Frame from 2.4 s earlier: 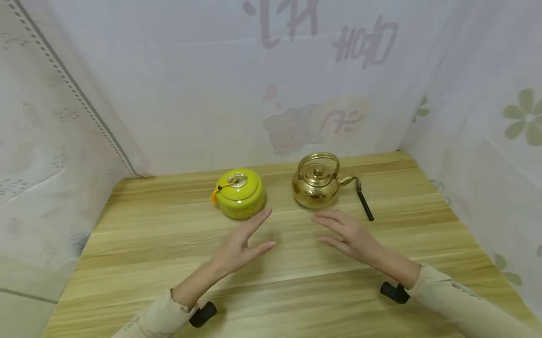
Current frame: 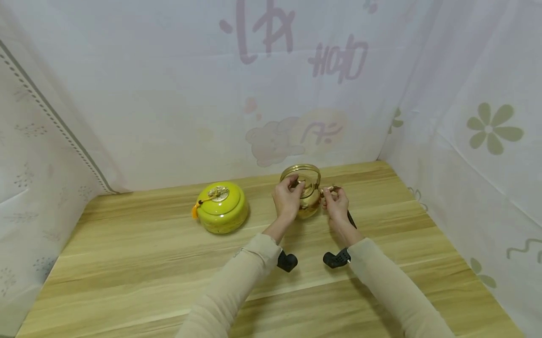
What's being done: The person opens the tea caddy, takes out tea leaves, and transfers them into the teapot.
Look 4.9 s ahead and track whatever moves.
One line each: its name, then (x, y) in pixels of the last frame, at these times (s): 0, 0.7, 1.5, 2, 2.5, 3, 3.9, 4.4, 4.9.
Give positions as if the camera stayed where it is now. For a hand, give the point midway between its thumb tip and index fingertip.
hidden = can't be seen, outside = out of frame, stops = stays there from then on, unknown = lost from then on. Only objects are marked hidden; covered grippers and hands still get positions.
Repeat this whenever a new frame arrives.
gold teapot lid: (304, 187) (306, 198) (291, 234) (289, 242) (288, 244) (288, 246) (286, 247) (281, 245) (281, 245)
left hand: (295, 178) (292, 192) (283, 227) (282, 236) (281, 239) (281, 241) (275, 239) (229, 222) (200, 200)
right hand: (321, 188) (321, 188) (321, 188) (321, 188) (321, 188) (321, 188) (327, 192) (312, 195) (258, 196)

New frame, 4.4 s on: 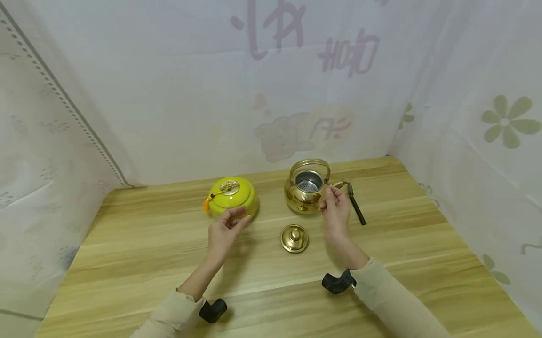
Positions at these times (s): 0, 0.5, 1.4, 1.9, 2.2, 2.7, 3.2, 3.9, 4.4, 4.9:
left hand: (240, 215) (212, 193) (221, 184) stops
right hand: (322, 189) (269, 190) (243, 195) stops

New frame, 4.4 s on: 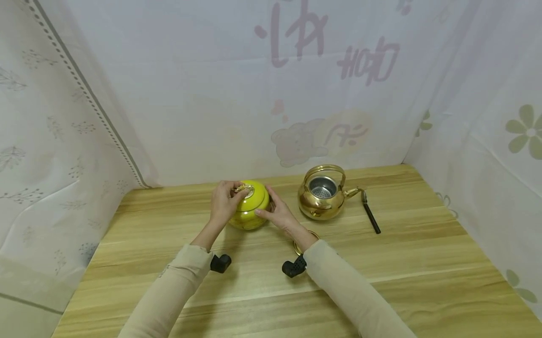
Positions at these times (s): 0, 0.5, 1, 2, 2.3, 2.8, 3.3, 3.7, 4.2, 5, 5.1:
yellow tea caddy lid with tassel: (248, 195) (247, 195) (248, 195) (247, 195) (246, 194) (235, 190) (216, 210) (209, 234) (208, 250) (210, 257) (210, 257)
left hand: (239, 190) (238, 189) (238, 189) (238, 189) (235, 187) (219, 185) (203, 206) (196, 231) (196, 249) (200, 255) (200, 255)

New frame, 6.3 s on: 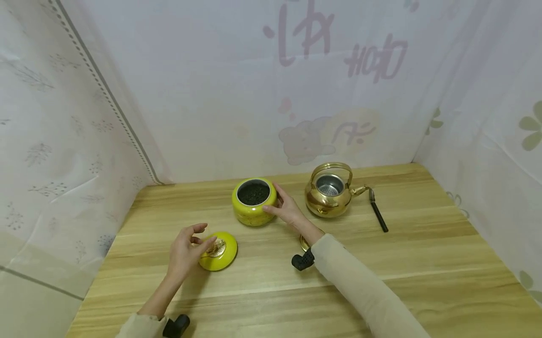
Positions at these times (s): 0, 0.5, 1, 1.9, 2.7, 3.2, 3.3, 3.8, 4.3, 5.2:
dark long-handled tea scoop: (378, 211) (378, 211) (378, 211) (378, 211) (376, 211) (376, 212) (378, 213) (386, 210) (399, 206) (379, 180)
left hand: (203, 234) (214, 211) (229, 196) (235, 193) unknown
right hand: (263, 194) (270, 198) (293, 212) (383, 219) (380, 227) (383, 227) (385, 227) (393, 220) (410, 210) (396, 179)

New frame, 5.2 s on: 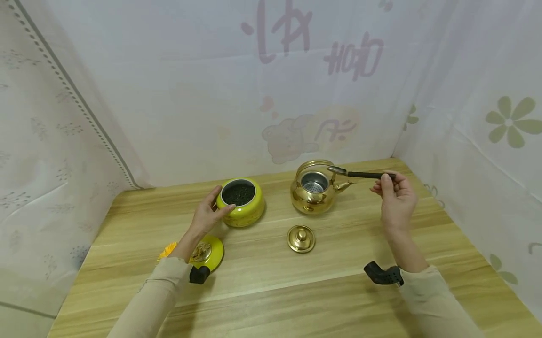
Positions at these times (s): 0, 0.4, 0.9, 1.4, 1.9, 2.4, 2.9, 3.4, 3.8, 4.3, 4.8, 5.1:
dark long-handled tea scoop: (362, 175) (305, 176) (258, 188) (255, 192) (252, 191) (252, 191) (251, 193) (250, 194) (250, 194) (251, 194) (258, 189) (261, 186)
scoopful of dark tea leaves: hidden hidden hidden hidden hidden hidden hidden hidden hidden (235, 195) (237, 189) (241, 184)
right hand: (378, 173) (317, 173) (264, 182) (252, 186) (246, 188) (245, 192) (244, 195) (242, 196) (245, 194) (253, 193) (263, 189) (270, 186)

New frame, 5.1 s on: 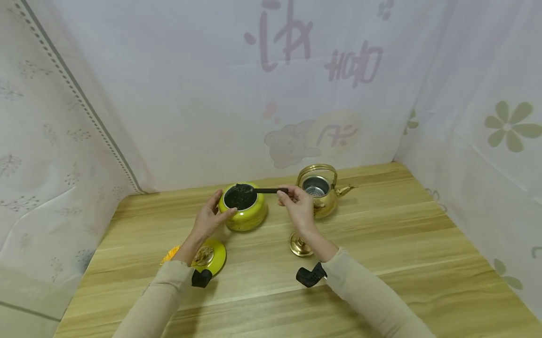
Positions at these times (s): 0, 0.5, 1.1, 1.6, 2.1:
dark long-handled tea scoop: (263, 191) (287, 186) (329, 187) (342, 186) (341, 186)
scoopful of dark tea leaves: (243, 189) (265, 183) (305, 182) (321, 182) (322, 182)
left hand: (221, 199) (227, 194) (268, 196) (286, 196) (295, 194)
right hand: (272, 191) (299, 188) (343, 189) (358, 189) (355, 188)

